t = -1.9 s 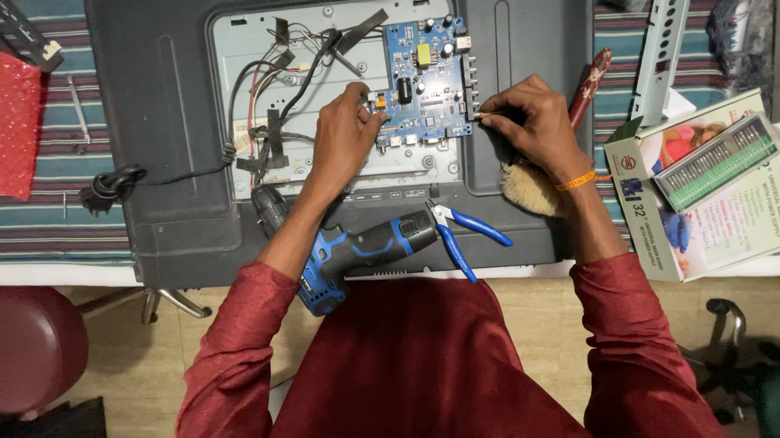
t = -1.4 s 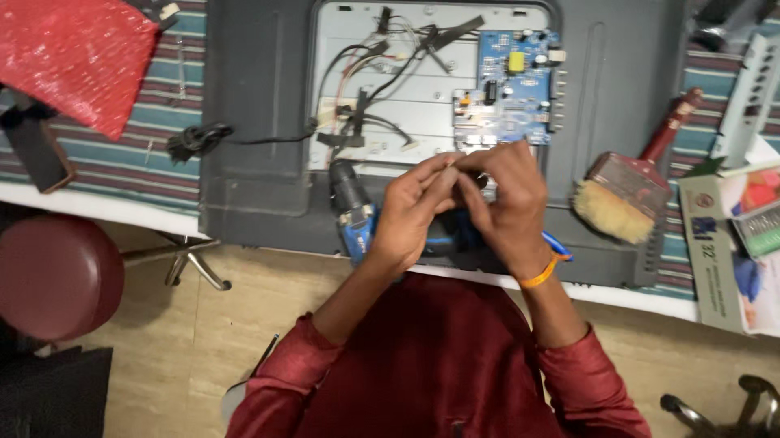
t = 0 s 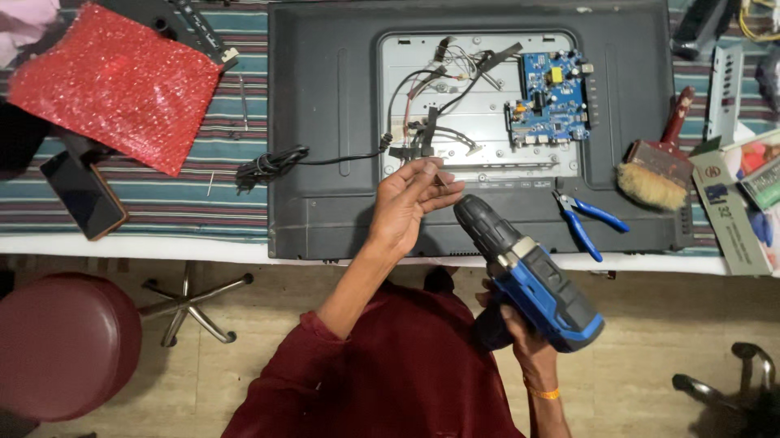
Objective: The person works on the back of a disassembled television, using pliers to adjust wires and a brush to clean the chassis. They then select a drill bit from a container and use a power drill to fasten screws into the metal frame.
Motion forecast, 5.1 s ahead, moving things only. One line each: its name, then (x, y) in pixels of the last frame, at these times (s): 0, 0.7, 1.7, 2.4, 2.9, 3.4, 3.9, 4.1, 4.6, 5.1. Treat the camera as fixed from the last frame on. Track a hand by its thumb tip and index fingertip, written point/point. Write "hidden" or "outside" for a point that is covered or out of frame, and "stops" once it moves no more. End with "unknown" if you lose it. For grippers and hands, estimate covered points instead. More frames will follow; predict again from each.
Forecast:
blue and black cordless drill: (534, 282) (484, 282) (475, 276) (477, 273) (479, 258) (523, 244) (483, 262) (495, 266) (494, 256) (514, 247)
small pink-tipped grinding bit: (439, 180) (452, 179) (450, 176) (453, 162) (438, 156) (450, 141) (461, 147) (465, 149) (460, 141) (451, 144)
left hand: (427, 167)/(440, 163) (448, 169)/(461, 166) (442, 161)/(457, 158) (490, 192)/(486, 187) (476, 174)/(471, 176) (491, 211)/(520, 146) (496, 191)/(489, 188) (501, 190)/(496, 184) (491, 176)/(495, 174) (491, 207)/(505, 206)
right hand: (502, 307)/(505, 280) (458, 290)/(485, 275) (463, 282)/(502, 263) (468, 279)/(506, 261) (445, 275)/(487, 246) (473, 277)/(485, 248) (482, 273)/(511, 247) (465, 268)/(513, 245) (459, 264)/(502, 241) (475, 268)/(491, 239)

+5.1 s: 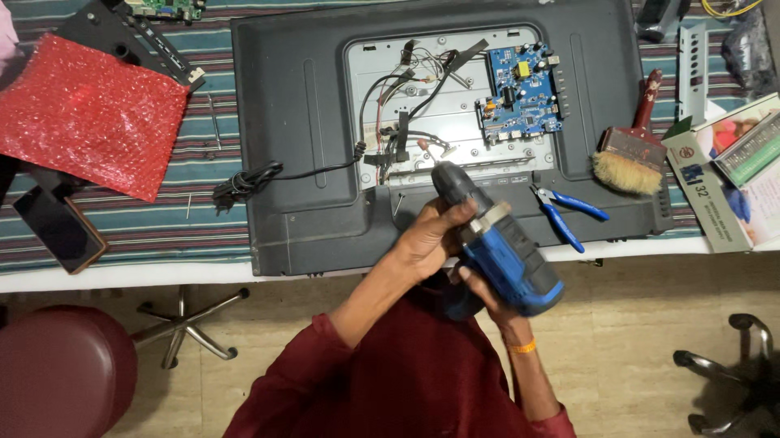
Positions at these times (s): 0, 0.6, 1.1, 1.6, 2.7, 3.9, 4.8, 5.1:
blue and black cordless drill: (500, 243) (450, 287) (482, 260) (497, 268) (500, 261) (489, 260) stops
small pink-tipped grinding bit: (425, 148) (441, 194) (467, 177) (481, 192) (489, 177) (482, 175) stops
left hand: (469, 208)/(486, 203) (460, 214)/(459, 217) (471, 214)/(458, 198) (481, 218)/(470, 208) (457, 166)/(453, 152) (460, 159)/(451, 155) stops
right hand: (463, 269)/(476, 237) (466, 303)/(462, 256) (511, 274)/(485, 233) (513, 289)/(509, 243) (484, 268)/(462, 242) (469, 264)/(463, 244) (461, 263)/(456, 243) (465, 263)/(452, 244)

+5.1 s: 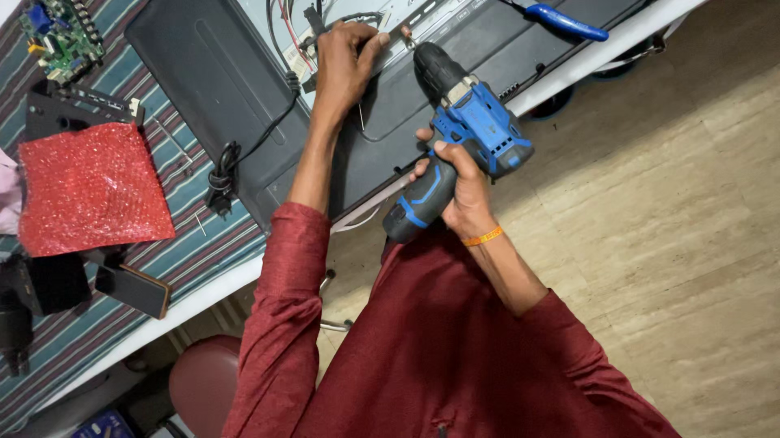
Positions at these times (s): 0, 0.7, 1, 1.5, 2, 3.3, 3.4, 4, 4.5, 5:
blue and black cordless drill: (469, 122) (476, 103) (479, 112) (472, 123) (466, 124) (466, 118) (464, 117) (458, 129) (464, 113) (463, 114)
small pink-tipped grinding bit: (407, 35) outside (422, 16) (410, 31) (411, 33) (411, 27) (411, 30) (404, 44) (392, 34) (393, 39)
right hand: (441, 145)/(425, 133) (444, 118)/(434, 90) (448, 145)/(438, 124) (440, 148)/(435, 120) (433, 145)/(420, 131) (429, 148)/(422, 130) (427, 149)/(419, 138) (434, 167)/(439, 138) (495, 101)/(465, 65) (493, 105)/(465, 68)

